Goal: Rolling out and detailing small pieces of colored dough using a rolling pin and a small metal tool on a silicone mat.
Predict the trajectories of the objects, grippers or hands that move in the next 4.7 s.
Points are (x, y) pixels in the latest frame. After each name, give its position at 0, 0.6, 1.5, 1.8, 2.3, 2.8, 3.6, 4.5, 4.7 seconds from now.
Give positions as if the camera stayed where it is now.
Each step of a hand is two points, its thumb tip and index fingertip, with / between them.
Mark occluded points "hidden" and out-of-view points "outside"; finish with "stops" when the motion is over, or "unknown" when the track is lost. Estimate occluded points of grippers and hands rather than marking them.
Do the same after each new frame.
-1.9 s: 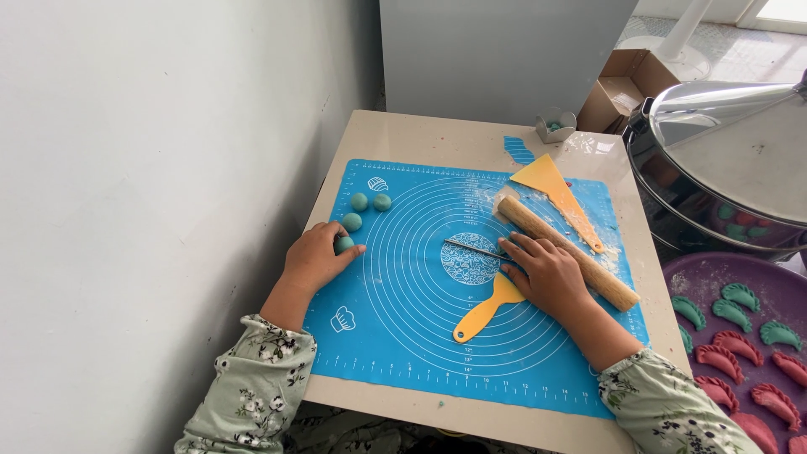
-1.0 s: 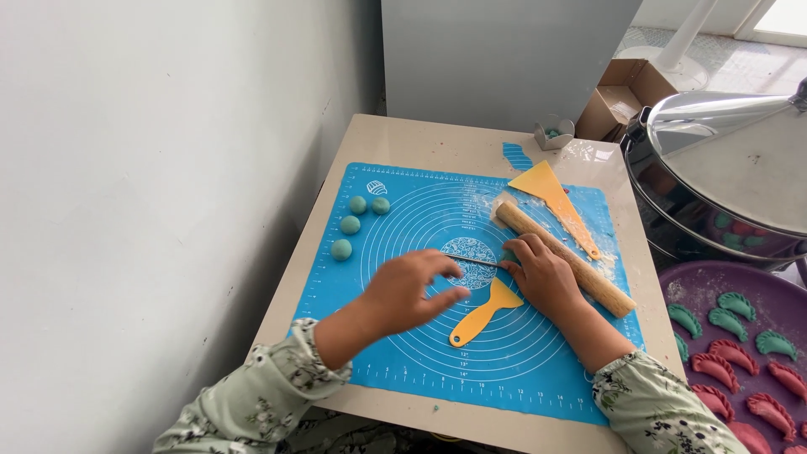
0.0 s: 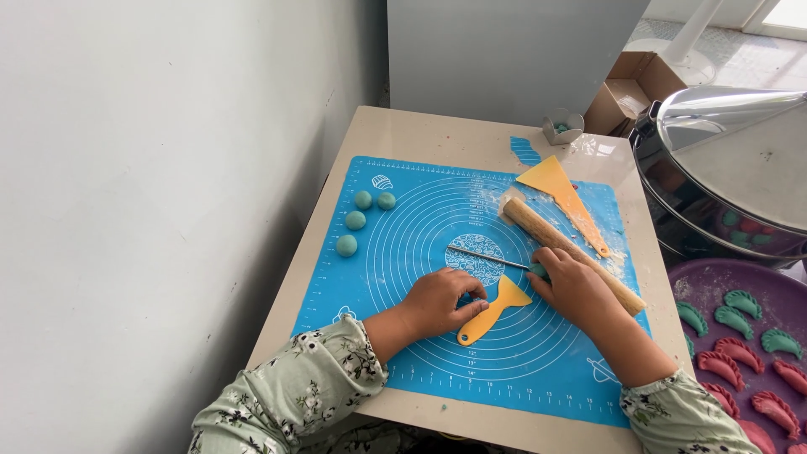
green dough lump: (537, 270) (525, 288) (497, 311) (494, 305) (490, 309) (454, 292) (456, 283) stops
left hand: (485, 302)/(485, 296) (493, 297)/(498, 267) (502, 317)/(504, 298) (497, 306)/(498, 296) (507, 317)/(512, 296) (482, 293)/(469, 303) (466, 279)/(475, 254) (465, 280)/(473, 278) (479, 277)/(470, 270)
right hand: (529, 273)/(535, 261) (519, 291)/(517, 278) (494, 339)/(500, 311) (495, 321)/(491, 295) (496, 303)/(490, 291) (491, 314)/(496, 284) (496, 303)/(496, 282) stops

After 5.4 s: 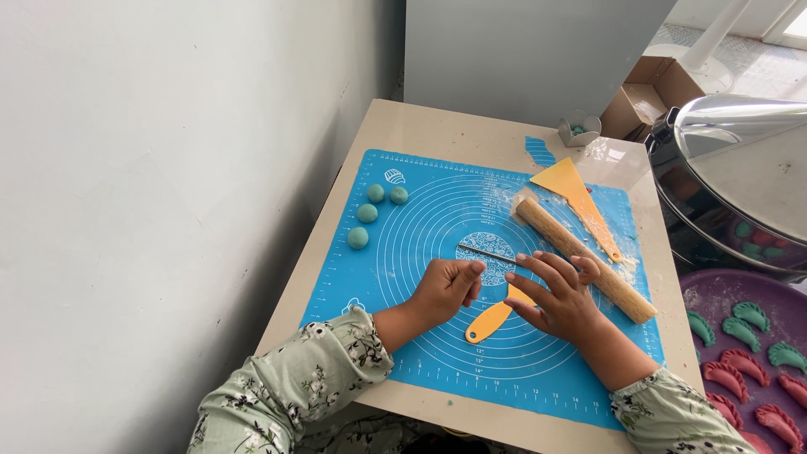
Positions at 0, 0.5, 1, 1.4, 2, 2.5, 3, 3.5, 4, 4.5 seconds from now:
left hand: (482, 262)/(477, 299) (483, 270)/(476, 295) (480, 282)/(486, 265) (491, 275)/(493, 284) (487, 288)/(488, 265) (490, 282)/(501, 261) (494, 293)/(499, 279) (486, 275)/(486, 290) (494, 279)/(494, 284) (476, 270)/(487, 263)

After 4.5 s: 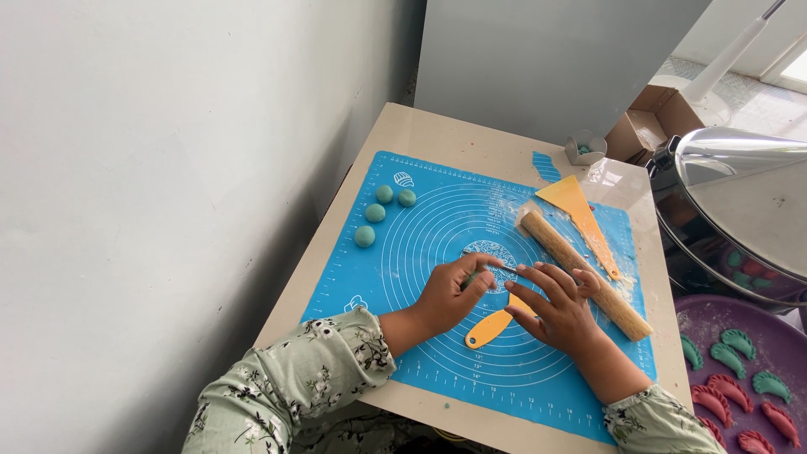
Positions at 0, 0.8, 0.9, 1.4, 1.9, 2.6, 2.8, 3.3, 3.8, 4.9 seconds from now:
left hand: (485, 274)/(495, 269) (490, 273)/(479, 299) (491, 274)/(483, 296) (488, 271)/(492, 249) (484, 275)/(496, 264) (494, 288)/(494, 276) (488, 272)/(473, 303) (491, 278)/(498, 248) (493, 271)/(468, 311) (488, 278)/(496, 279)

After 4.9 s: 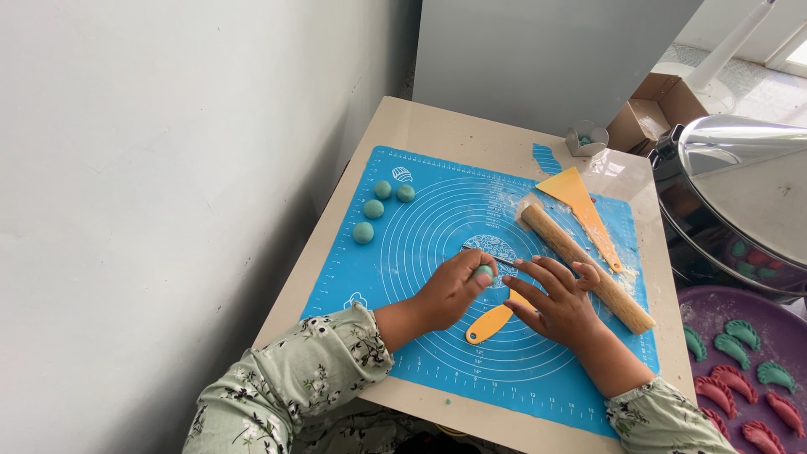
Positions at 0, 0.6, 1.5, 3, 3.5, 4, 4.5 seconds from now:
green dough lump: (483, 272) (506, 299) (507, 309) (510, 299) (511, 306) (518, 296) (504, 306)
left hand: (486, 273)/(495, 274) (508, 304)/(509, 291) (509, 326)/(517, 291) (509, 308)/(511, 287) (515, 326)/(519, 285) (508, 307)/(505, 296) (512, 319)/(521, 278)
right hand: (509, 302)/(507, 281) (510, 298)/(509, 288) (521, 299)/(515, 297) (523, 299)/(518, 292) (519, 301)/(514, 297) (523, 290)/(506, 293) (530, 288)/(516, 296)

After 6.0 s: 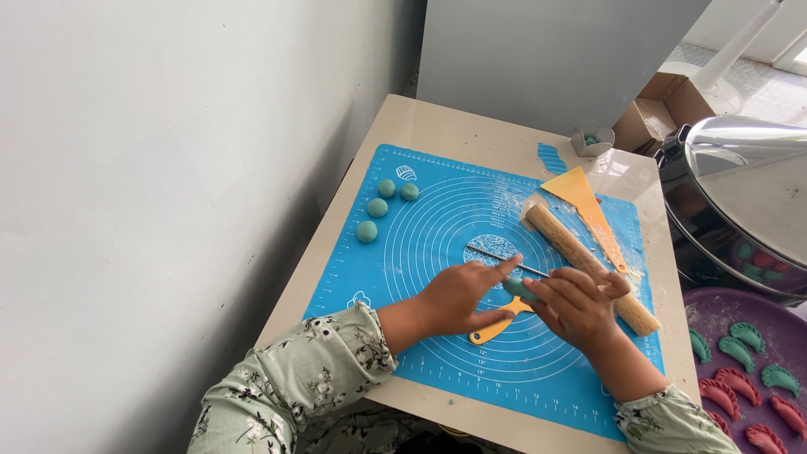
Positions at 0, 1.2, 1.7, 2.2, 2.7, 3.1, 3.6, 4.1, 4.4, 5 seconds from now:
green dough lump: (520, 290) (606, 258) (612, 262) (618, 265) stops
green dough ball: (367, 231) (371, 229) (423, 232) (457, 276) (466, 276) (483, 255) (454, 257) (432, 250) (430, 251) (439, 255)
small yellow scraper with rounded handle: (506, 314) (506, 314) (506, 314) (499, 316) (549, 293) (589, 311) stops
left hand: (510, 313)/(520, 263) (375, 246)/(369, 226) (447, 242)/(426, 235) (483, 275)/(462, 294) (477, 279)/(471, 276) (478, 243)/(484, 256) (444, 247)/(455, 256) (415, 239)/(438, 247) (414, 237)/(438, 248) (448, 251)/(453, 252)
right hand: (533, 297)/(531, 286) (619, 251)/(614, 252) (556, 264)/(563, 248) (505, 332)/(499, 312) (554, 309)/(557, 297) (484, 323)/(480, 295) (500, 361)/(506, 302) (423, 371)/(429, 308) (492, 396)/(494, 331) (545, 367)/(565, 324)

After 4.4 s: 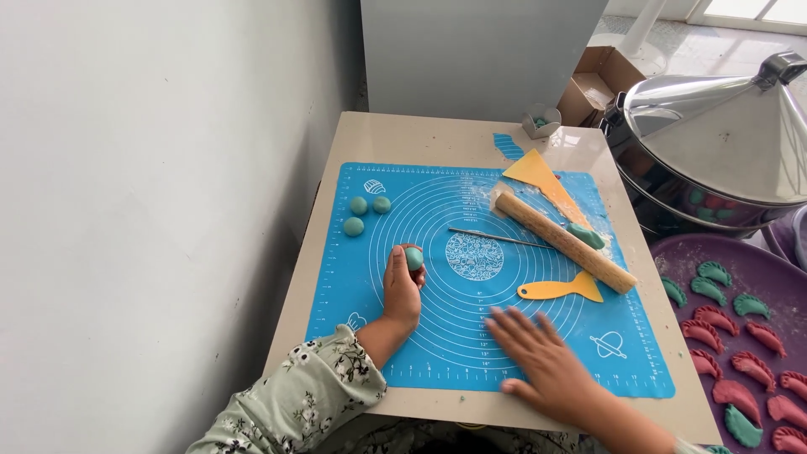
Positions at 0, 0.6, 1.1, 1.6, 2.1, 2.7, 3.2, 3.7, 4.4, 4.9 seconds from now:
green dough ball: (412, 259) (421, 262) (404, 253) (411, 250) (481, 269) (487, 272) (501, 265) (494, 269) (499, 278) (491, 273)
left hand: (394, 248)/(419, 254) (430, 255)/(434, 255) (398, 242)/(411, 247) (408, 241)/(420, 244) (481, 263)/(488, 263) (491, 275)/(489, 277) (494, 278)/(498, 269) (499, 281)/(485, 257) (496, 276)/(498, 279) (489, 274)/(491, 265)
right hand: (499, 385)/(488, 322) (542, 346)/(551, 301) (433, 407)/(405, 328) (449, 415)/(422, 399) (477, 283)/(484, 261) (488, 277)/(475, 254) (508, 267)/(490, 264) (498, 271)/(486, 247) (499, 276)/(475, 253) (506, 290)/(499, 228)

